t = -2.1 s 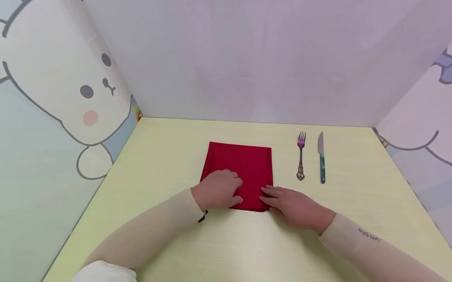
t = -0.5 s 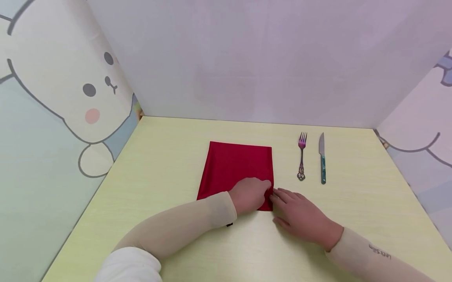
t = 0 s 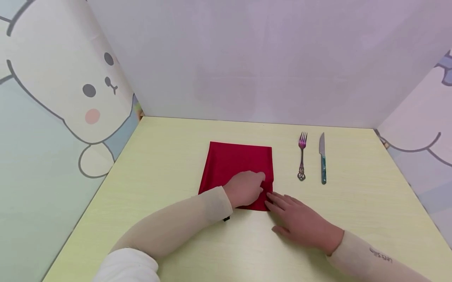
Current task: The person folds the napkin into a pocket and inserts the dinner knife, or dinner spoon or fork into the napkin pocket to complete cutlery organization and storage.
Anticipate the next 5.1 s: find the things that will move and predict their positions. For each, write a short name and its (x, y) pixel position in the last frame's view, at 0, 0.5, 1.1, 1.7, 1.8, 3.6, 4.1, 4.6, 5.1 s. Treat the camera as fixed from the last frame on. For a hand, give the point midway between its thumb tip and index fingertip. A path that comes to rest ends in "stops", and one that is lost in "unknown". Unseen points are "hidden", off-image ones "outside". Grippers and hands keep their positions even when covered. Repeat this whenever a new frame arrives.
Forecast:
red cloth napkin: (237, 169) (249, 177) (238, 175) stops
left hand: (261, 194) (249, 176) (236, 162) (225, 152) (224, 151) (213, 146) stops

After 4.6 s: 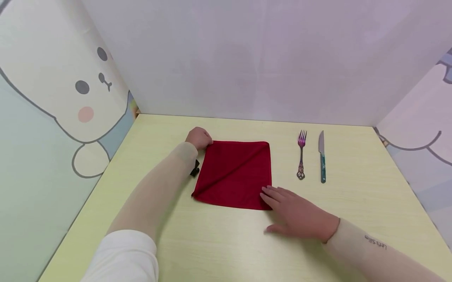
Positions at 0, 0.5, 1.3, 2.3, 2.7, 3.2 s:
right hand: (264, 214) (266, 151) (264, 147) (267, 147) (267, 147) unknown

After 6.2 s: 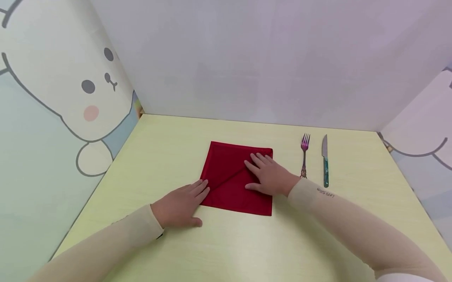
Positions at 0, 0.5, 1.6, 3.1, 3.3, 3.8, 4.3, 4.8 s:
left hand: (205, 209) (205, 209) (205, 209) (204, 223) (201, 220) (202, 224) stops

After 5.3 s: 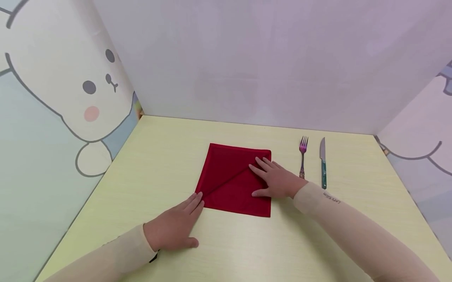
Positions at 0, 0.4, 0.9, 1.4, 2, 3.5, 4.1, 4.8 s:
left hand: (200, 226) (199, 211) (202, 160) (212, 144) (210, 142) (211, 148) (211, 147) (215, 145)

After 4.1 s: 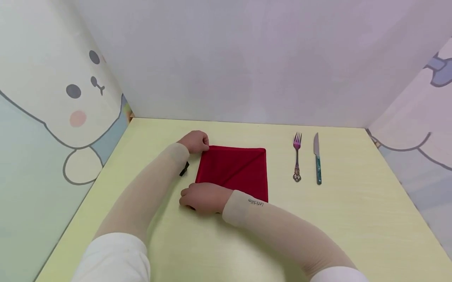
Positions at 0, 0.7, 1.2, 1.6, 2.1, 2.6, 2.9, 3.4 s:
right hand: (191, 208) (190, 210) (191, 211) (194, 211) (198, 197) (207, 194) (213, 197) unknown

